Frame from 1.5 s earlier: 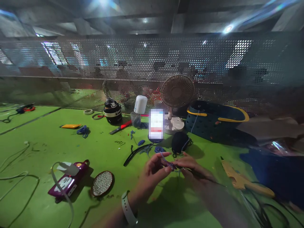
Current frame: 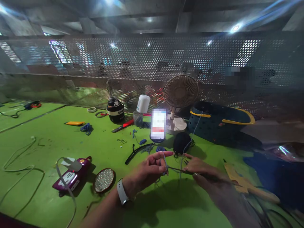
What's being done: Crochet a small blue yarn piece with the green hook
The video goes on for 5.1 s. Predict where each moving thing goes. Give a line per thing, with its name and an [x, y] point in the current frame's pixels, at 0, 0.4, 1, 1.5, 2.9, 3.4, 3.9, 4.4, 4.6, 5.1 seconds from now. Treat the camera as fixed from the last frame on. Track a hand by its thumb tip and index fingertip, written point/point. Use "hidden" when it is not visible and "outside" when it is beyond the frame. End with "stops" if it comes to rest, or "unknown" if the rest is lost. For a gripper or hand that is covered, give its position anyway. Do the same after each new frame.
green crochet hook: [194, 174] [192, 169] [197, 180] [201, 173] [204, 171] [199, 178] [185, 175] [192, 175] [195, 171] [194, 170]
small blue crocheted yarn piece: [166, 171] [175, 168] [178, 172] [177, 171] [173, 170] [170, 167] [171, 167] [168, 164] [169, 166] [172, 169]
left hand: [167, 170]/[172, 154] [176, 171]/[172, 153] [177, 173]/[174, 156] [173, 173]/[174, 157] [169, 170]/[173, 159] [166, 166]/[169, 160] [173, 166]/[170, 152] [166, 165]/[167, 151] [167, 166]/[168, 152] [172, 171]/[172, 155]
right hand: [191, 174]/[187, 170] [188, 167]/[183, 165] [188, 179]/[178, 170] [194, 170]/[187, 168] [197, 166]/[190, 174] [185, 173]/[176, 176] [179, 178]/[169, 172] [191, 180]/[180, 176] [193, 169]/[186, 167] [190, 163]/[185, 165]

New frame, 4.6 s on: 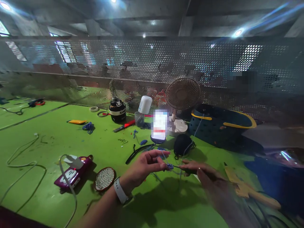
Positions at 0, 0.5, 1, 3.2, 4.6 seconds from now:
left hand: [168, 166]/[169, 153] [173, 171]/[173, 156] [175, 170]/[171, 156] [169, 168]/[166, 146] [170, 166]/[167, 144]
right hand: [194, 170]/[187, 168] [190, 165]/[186, 167] [188, 166]/[183, 166] unknown

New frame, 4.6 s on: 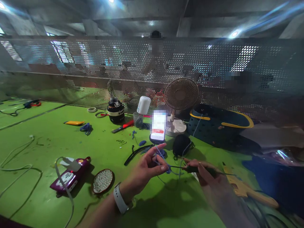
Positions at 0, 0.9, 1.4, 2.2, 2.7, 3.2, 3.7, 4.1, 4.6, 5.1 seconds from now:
green crochet hook: [199, 170] [197, 176] [191, 174] [193, 180] [192, 172] [186, 179] [188, 182] [187, 182] [194, 177] [196, 176]
small blue crocheted yarn piece: [168, 169] [173, 168] [172, 170] [167, 173] [172, 173] [173, 171] [171, 175] [172, 176] [175, 173] [176, 174]
left hand: [169, 168]/[165, 145] [174, 170]/[167, 146] [175, 171]/[162, 144] [166, 174]/[169, 153] [173, 174]/[170, 151] [177, 176]/[170, 150] [173, 169]/[171, 150] [174, 170]/[169, 149] [176, 174]/[168, 149] [177, 175]/[170, 151]
right hand: [198, 166]/[192, 165] [188, 171]/[183, 166] [185, 173]/[178, 168] [187, 184]/[178, 175] [188, 166]/[182, 167] [183, 181]/[175, 174] [182, 184]/[174, 175] [177, 182]/[177, 174] [180, 174]/[178, 170] [184, 171]/[181, 168]

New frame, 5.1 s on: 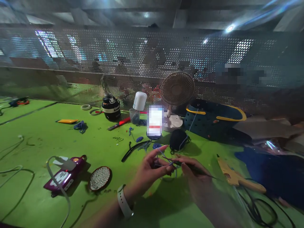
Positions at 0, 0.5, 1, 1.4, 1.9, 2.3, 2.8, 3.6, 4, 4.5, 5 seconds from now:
green crochet hook: [192, 168] [192, 177] [196, 167] [197, 167] [191, 174] [188, 177] [192, 176] [191, 171] [191, 173] [194, 168] [198, 165]
small blue crocheted yarn piece: [172, 167] [176, 171] [171, 163] [168, 161] [169, 161] [169, 162] [171, 162] [171, 165] [171, 164] [174, 169] [174, 166]
left hand: [174, 168]/[167, 146] [178, 177]/[170, 148] [172, 168]/[166, 146] [170, 164]/[159, 140] [171, 164]/[152, 137] [171, 165]/[146, 137] [172, 166]/[152, 138] [173, 170]/[156, 138] [172, 168]/[155, 137] [174, 175]/[166, 143] [171, 171]/[168, 146]
right hand: [181, 164]/[177, 162] [183, 175]/[179, 169] [184, 164]/[181, 163] [187, 164]/[182, 162] [180, 170]/[175, 164] [173, 171]/[168, 167] [180, 169]/[176, 165] [182, 169]/[177, 165] [180, 166]/[174, 161] [184, 166]/[180, 164] [187, 162]/[185, 158]

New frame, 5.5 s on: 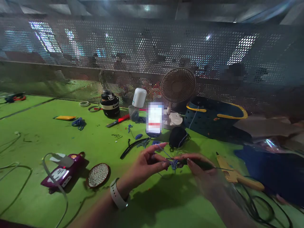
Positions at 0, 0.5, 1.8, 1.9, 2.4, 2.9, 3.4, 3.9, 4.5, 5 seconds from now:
green crochet hook: [199, 164] [200, 165] [201, 163] [200, 163] [200, 166] [199, 171] [198, 169] [200, 169] [203, 169] [203, 169]
left hand: [169, 166]/[167, 145] [168, 165]/[166, 145] [167, 162]/[165, 146] [167, 161]/[165, 146] [168, 163]/[165, 145] [168, 164]/[166, 147] [168, 163]/[164, 144] [166, 161]/[163, 140] stops
right hand: [186, 161]/[182, 158] [190, 162]/[187, 161] [187, 160]/[182, 160] [186, 161]/[182, 159] [184, 164]/[181, 161] [181, 169]/[176, 164] [184, 167]/[180, 163] [187, 169]/[185, 165] [187, 169]/[182, 167] [185, 168]/[182, 165]

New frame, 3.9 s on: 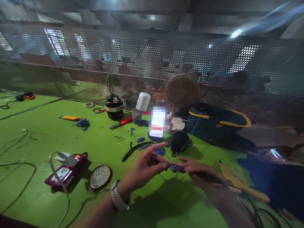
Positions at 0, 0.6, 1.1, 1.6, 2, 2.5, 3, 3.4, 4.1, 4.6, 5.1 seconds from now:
green crochet hook: [203, 175] [206, 176] [207, 176] [206, 175] [202, 177] [189, 192] [193, 185] [197, 178] [197, 170] [195, 175] [196, 176]
small blue crocheted yarn piece: [176, 168] [174, 170] [174, 169] [174, 167] [172, 166] [169, 164] [169, 172] [172, 166] [172, 165] [168, 167] [175, 173]
left hand: [169, 166]/[166, 145] [170, 166]/[167, 147] [170, 165]/[167, 149] [171, 164]/[167, 151] [170, 164]/[165, 151] [171, 163]/[164, 153] [174, 171]/[170, 154] [169, 165]/[167, 148] [172, 167]/[168, 148] [176, 173]/[172, 152] [174, 171]/[171, 155]
right hand: [191, 175]/[188, 170] [190, 175]/[186, 173] [189, 174]/[185, 171] [188, 173]/[184, 169] [186, 174]/[181, 169] [178, 176]/[168, 172] [182, 183]/[171, 171] [186, 175]/[180, 171] [181, 166]/[181, 163] [180, 173]/[177, 170] [181, 173]/[177, 170]

